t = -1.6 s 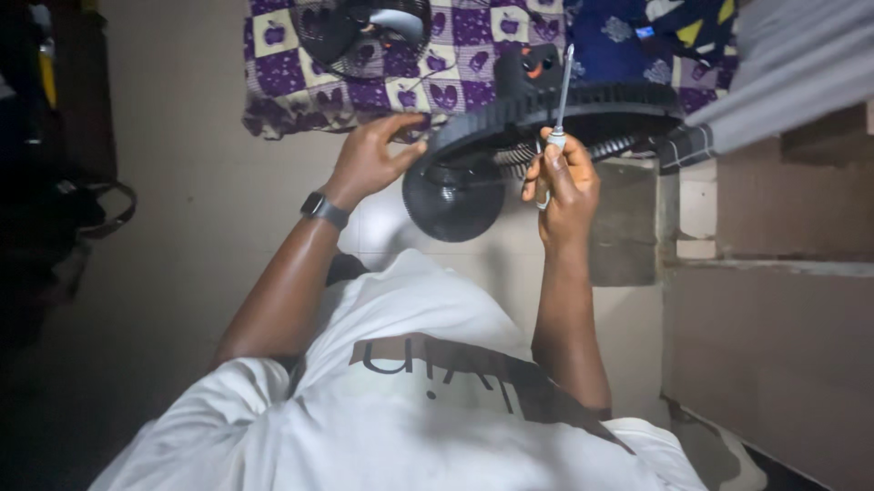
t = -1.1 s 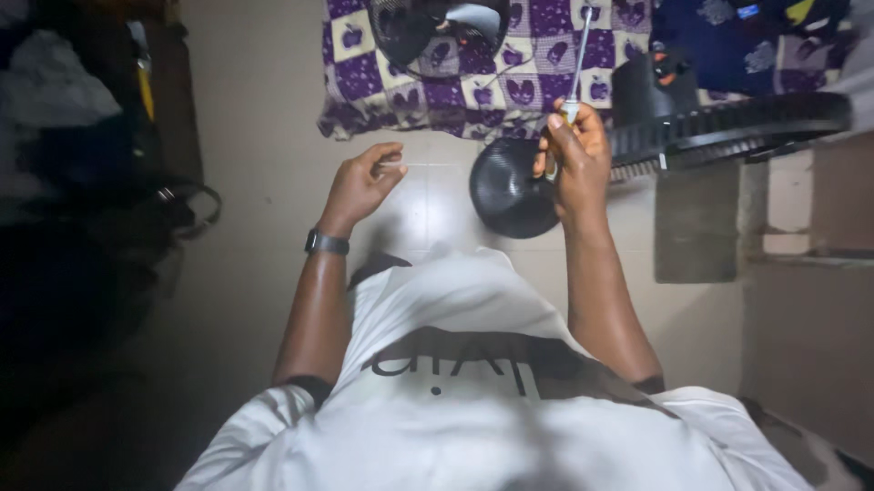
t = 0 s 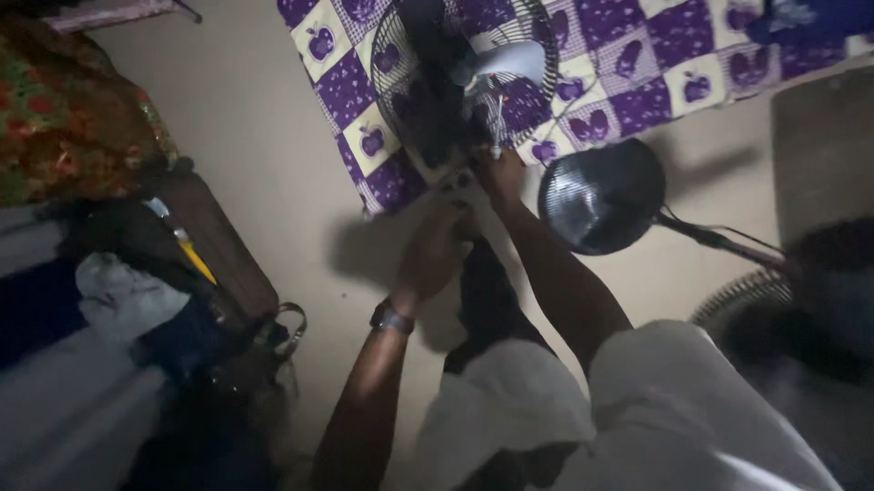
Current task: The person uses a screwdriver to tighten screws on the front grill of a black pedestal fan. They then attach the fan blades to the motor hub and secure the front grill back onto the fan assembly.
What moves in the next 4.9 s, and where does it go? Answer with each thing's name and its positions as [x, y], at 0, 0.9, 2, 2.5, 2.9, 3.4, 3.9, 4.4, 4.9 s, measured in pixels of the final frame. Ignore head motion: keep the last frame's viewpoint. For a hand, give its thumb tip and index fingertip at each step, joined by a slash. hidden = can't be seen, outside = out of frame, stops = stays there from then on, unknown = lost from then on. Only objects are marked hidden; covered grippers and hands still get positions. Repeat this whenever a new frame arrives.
screwdriver with white and yellow handle: [497, 147] [461, 179] hidden hidden hidden [536, 185] stops
black three-blade fan propeller: [440, 82] [416, 143] [416, 159] [471, 165] [548, 240] [696, 370] outside outside [863, 463]
small black blade lock nut: hidden hidden hidden [550, 300] [664, 410] outside outside outside hidden
left hand: [465, 246]/[463, 210] [430, 164]/[425, 166] [415, 186]/[416, 188] [475, 314]/[477, 296] [547, 471]/[542, 457] outside outside outside outside
right hand: [479, 144]/[479, 155] [459, 176]/[452, 175] [488, 114]/[484, 111] [564, 270]/[557, 272] outside/[609, 486] outside outside outside outside

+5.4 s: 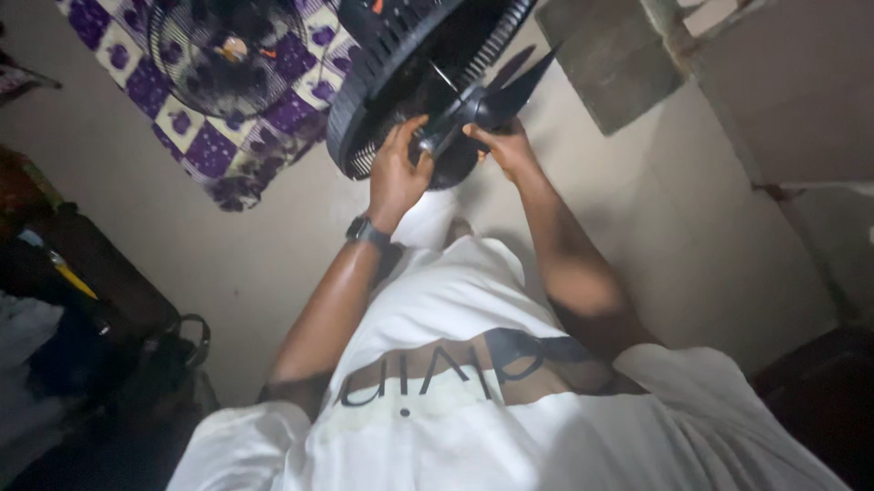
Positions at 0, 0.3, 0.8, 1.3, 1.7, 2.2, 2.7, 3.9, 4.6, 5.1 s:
black three-blade fan propeller: [475, 106] [452, 93] [438, 73] [426, 53] [428, 72] stops
small black blade lock nut: hidden hidden hidden hidden hidden hidden [453, 108] [453, 90] stops
left hand: [428, 154]/[424, 117] [374, 135]/[377, 118] [354, 72]/outside [349, 73]/[338, 2] [361, 79]/[345, 13] [388, 73]/[346, 23] [396, 91]/[344, 26] stops
right hand: [467, 131]/[474, 123] [449, 110]/[459, 103] [439, 98]/[455, 72] [434, 75]/[440, 86] [466, 114]/[472, 94] [468, 103]/[468, 92] [450, 93]/[459, 81] [445, 101]/[459, 83] [466, 84]/[449, 106] [451, 99]/[457, 88]

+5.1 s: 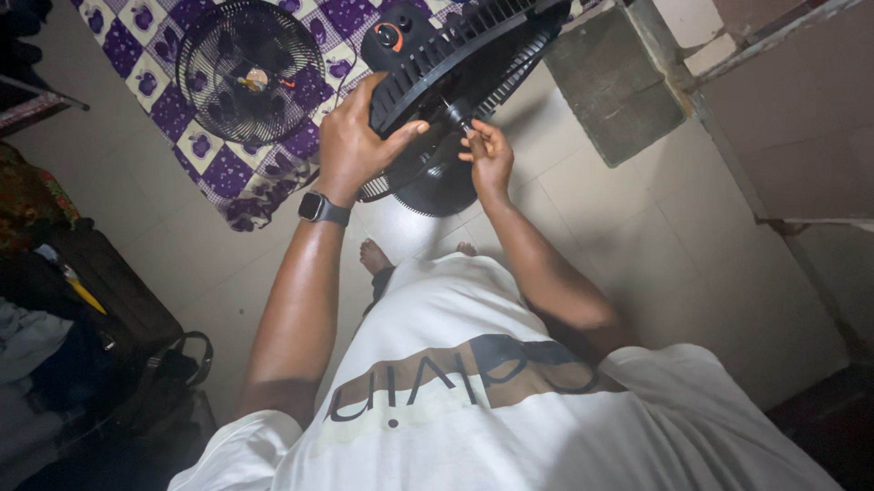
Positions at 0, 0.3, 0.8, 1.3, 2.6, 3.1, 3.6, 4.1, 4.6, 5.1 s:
black three-blade fan propeller: [456, 110] [456, 110] [456, 110] [456, 110] [456, 110] [456, 110] [456, 110] [453, 104] [445, 108] [473, 104]
left hand: [429, 125]/[385, 72] [426, 125]/[383, 74] [425, 126]/[380, 72] [422, 120]/[381, 72] [419, 132]/[377, 71] [407, 138]/[389, 63] [400, 137]/[385, 62] [448, 186]/[437, 164] [460, 117]/[435, 100] [499, 90]/[474, 78]
right hand: [469, 129]/[473, 119] [466, 134]/[468, 129] [469, 134]/[468, 124] [480, 129]/[477, 126] [472, 111]/[456, 139] [476, 106]/[460, 135] [467, 114]/[454, 134] [470, 106]/[452, 133] [472, 104]/[448, 127] [477, 105]/[460, 121]

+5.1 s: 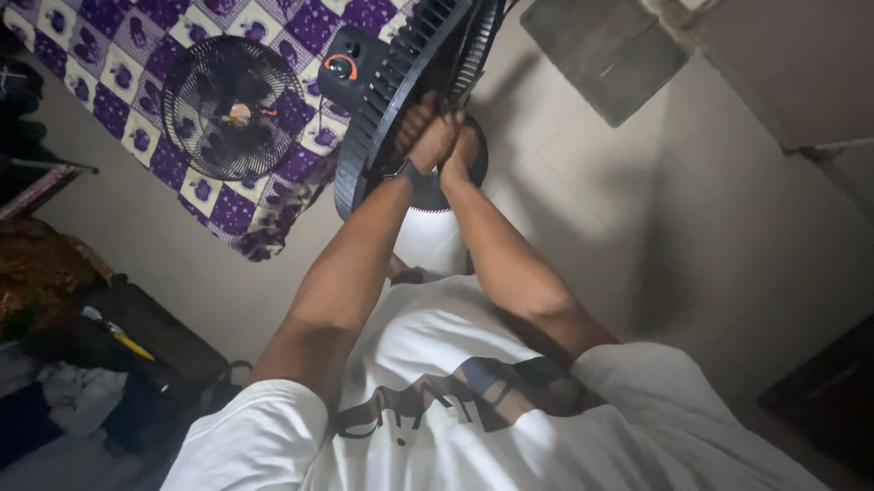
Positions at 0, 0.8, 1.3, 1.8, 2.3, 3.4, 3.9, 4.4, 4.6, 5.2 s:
black three-blade fan propeller: [440, 113] [447, 121] [442, 117] [443, 118] [435, 114] [426, 122] [415, 124] stops
small black blade lock nut: hidden hidden hidden hidden hidden [443, 130] [430, 138] [424, 137] stops
left hand: [461, 96]/[433, 88] [452, 120]/[441, 105] [447, 115]/[432, 100] [447, 119]/[432, 104] [443, 115]/[429, 103] [438, 121]/[419, 117] [415, 133]/[404, 135] [409, 134]/[396, 113] stops
right hand: [450, 110]/[439, 128] [467, 111]/[438, 123] [448, 107]/[450, 123] [465, 113]/[444, 119] [446, 108]/[441, 123] [441, 132]/[436, 134] [427, 154]/[432, 136] [421, 150]/[427, 134] [421, 143]/[421, 140] [421, 145]/[426, 128]

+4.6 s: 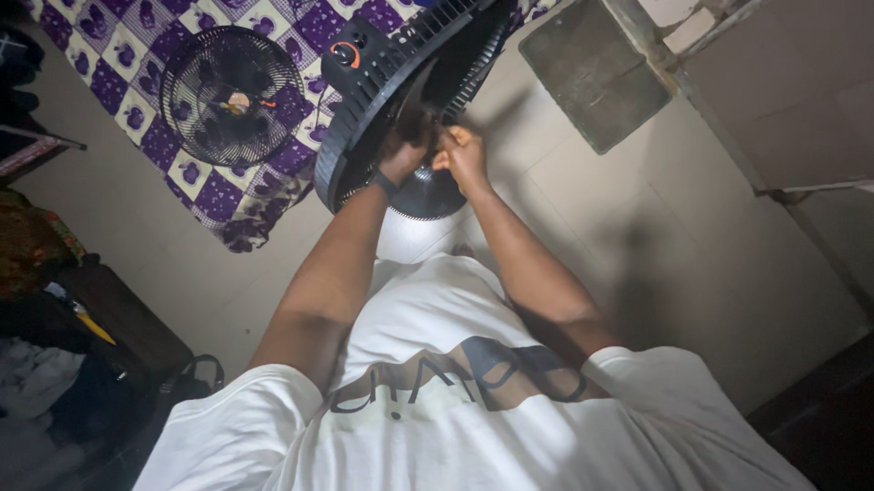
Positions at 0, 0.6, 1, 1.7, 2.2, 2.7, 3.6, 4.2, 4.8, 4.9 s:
left hand: [429, 120]/[419, 103] [431, 116]/[417, 105] [431, 126]/[426, 107] [431, 120]/[424, 108] [432, 119]/[419, 106] [433, 117]/[423, 95] [436, 121]/[425, 101] [435, 131]/[433, 115] [427, 142]/[436, 120] [426, 142]/[438, 119]
right hand: [437, 133]/[437, 130] [438, 134]/[445, 119] [448, 115]/[438, 132] [452, 125]/[440, 144] [440, 132]/[447, 120] [450, 129]/[449, 129] stops

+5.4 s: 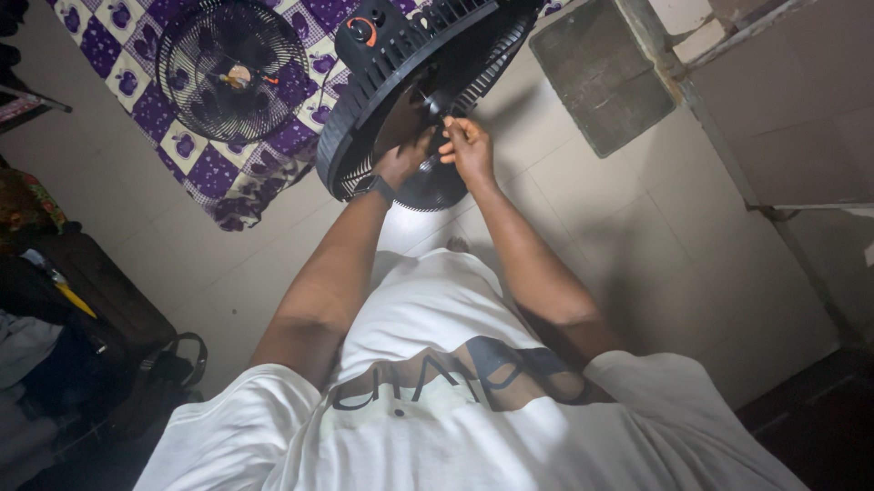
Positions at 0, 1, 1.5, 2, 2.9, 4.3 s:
left hand: [425, 139]/[439, 116] [430, 138]/[430, 126] [435, 132]/[428, 124] [434, 135]/[428, 124] [427, 157]/[416, 156] [387, 154]/[376, 176]
right hand: [449, 120]/[445, 127] [452, 121]/[446, 128] [450, 122]/[446, 134] [456, 118]/[445, 136] [461, 138]/[452, 148] [438, 131]/[443, 121]

